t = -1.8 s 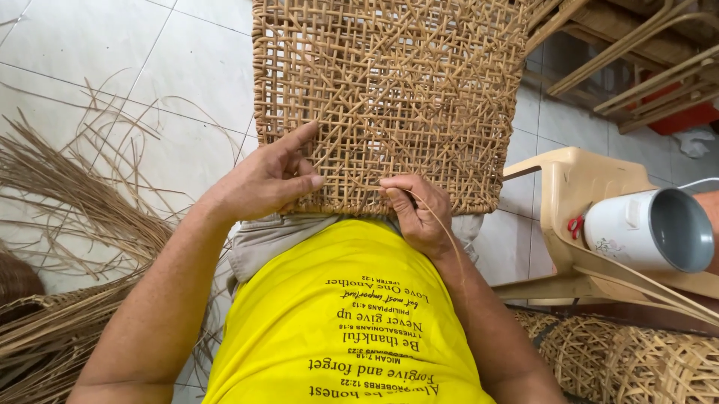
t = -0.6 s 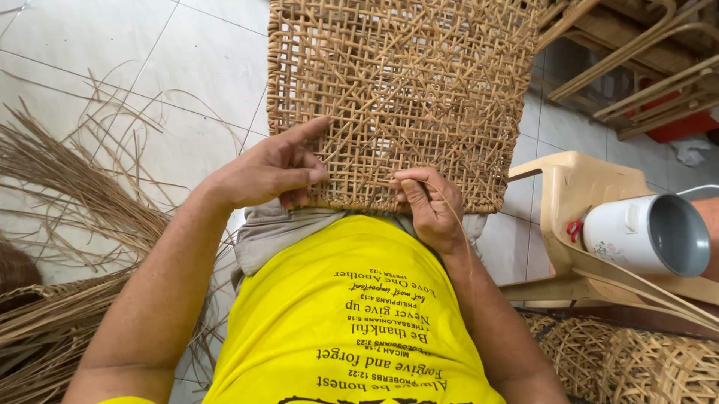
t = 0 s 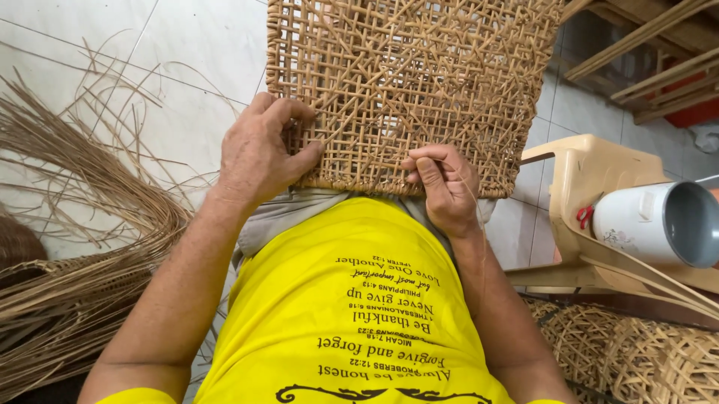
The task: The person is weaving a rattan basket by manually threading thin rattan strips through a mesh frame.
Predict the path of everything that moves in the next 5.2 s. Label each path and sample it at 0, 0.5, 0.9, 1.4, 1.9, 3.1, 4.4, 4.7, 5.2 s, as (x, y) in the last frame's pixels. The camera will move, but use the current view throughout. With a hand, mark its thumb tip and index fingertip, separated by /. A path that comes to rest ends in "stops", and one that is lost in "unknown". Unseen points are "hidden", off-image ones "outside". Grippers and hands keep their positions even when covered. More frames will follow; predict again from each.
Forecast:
woven rattan mesh frame: (407, 88) (408, 87) (401, 94) (397, 100) (399, 96) (403, 104) stops
thin rattan strip: (470, 202) (469, 194) (488, 194) (491, 204) (508, 231) (458, 263) (486, 200) stops
left hand: (317, 146)/(308, 118) (320, 146)/(306, 118) (309, 156)/(299, 133) (331, 185)/(330, 178) (331, 188)/(332, 180) (380, 221)/(350, 222) (313, 152)/(269, 89) stops
right hand: (423, 156)/(411, 155) (421, 156)/(409, 155) (434, 153)/(422, 151) (426, 163)/(416, 160) (454, 194)/(438, 189) (410, 240)/(409, 225) (432, 171)/(424, 162) stops

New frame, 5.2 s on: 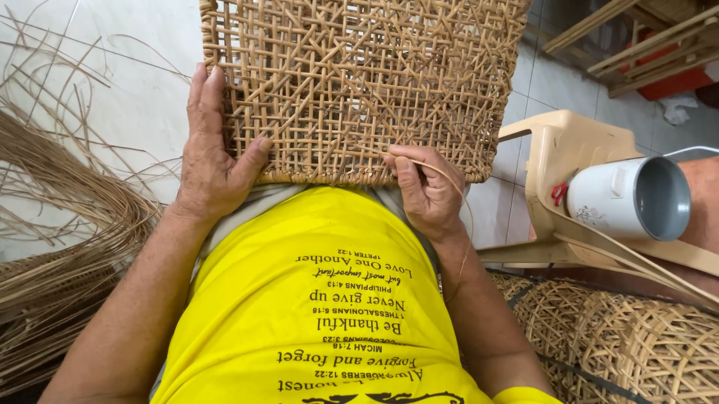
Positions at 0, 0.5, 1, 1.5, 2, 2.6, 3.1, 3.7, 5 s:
thin rattan strip: (456, 187) (433, 197) (419, 198) (453, 201) (419, 253) (418, 264) (417, 266) (439, 213) (421, 196)
left hand: (267, 138)/(213, 70) (266, 138)/(215, 70) (272, 137)/(212, 68) (300, 177)/(300, 162) (302, 247)/(327, 231) (315, 244)/(329, 233) (321, 232)/(328, 219) (263, 188)/(247, 145) (268, 185)/(237, 128)
right hand: (400, 161)/(391, 149) (374, 170)/(370, 158) (366, 162)/(360, 152) (390, 189)/(374, 179) (375, 247)/(360, 235) (367, 257)/(358, 237) (365, 249)/(357, 232) (390, 175)/(386, 162) (364, 164)/(360, 155)

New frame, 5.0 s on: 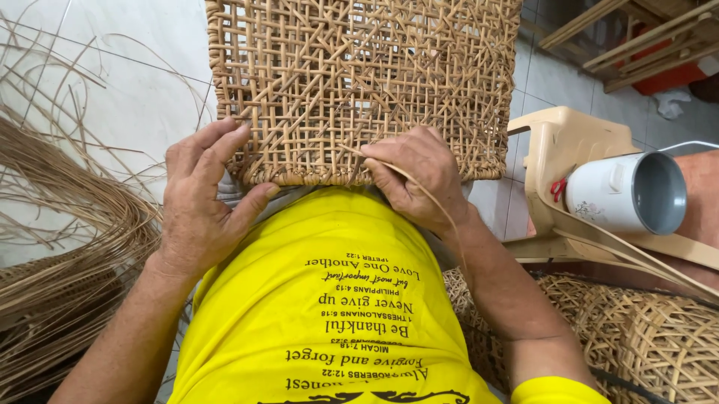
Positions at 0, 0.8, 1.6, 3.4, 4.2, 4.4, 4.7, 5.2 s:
woven rattan mesh frame: (363, 84) (372, 82) (375, 78) (376, 71) (381, 75) (381, 61) (382, 45) (373, 40)
thin rattan strip: (427, 194) (448, 177) (430, 187) (221, 50) (226, 71) (196, 30) (179, 8) (215, 55)
left hand: (274, 185)/(243, 129) (282, 190)/(258, 131) (323, 142)/(307, 138) outside (238, 54)/(235, 80) (176, 8)/(182, 34) (174, 3)/(178, 21) (225, 33)/(220, 21)
right hand: (369, 164)/(366, 154) (379, 149)/(374, 146) (363, 161)/(361, 153) (380, 172)/(356, 166) (369, 182)/(362, 170) (365, 190)/(361, 173) (364, 192)/(360, 177) (362, 184)/(355, 153)

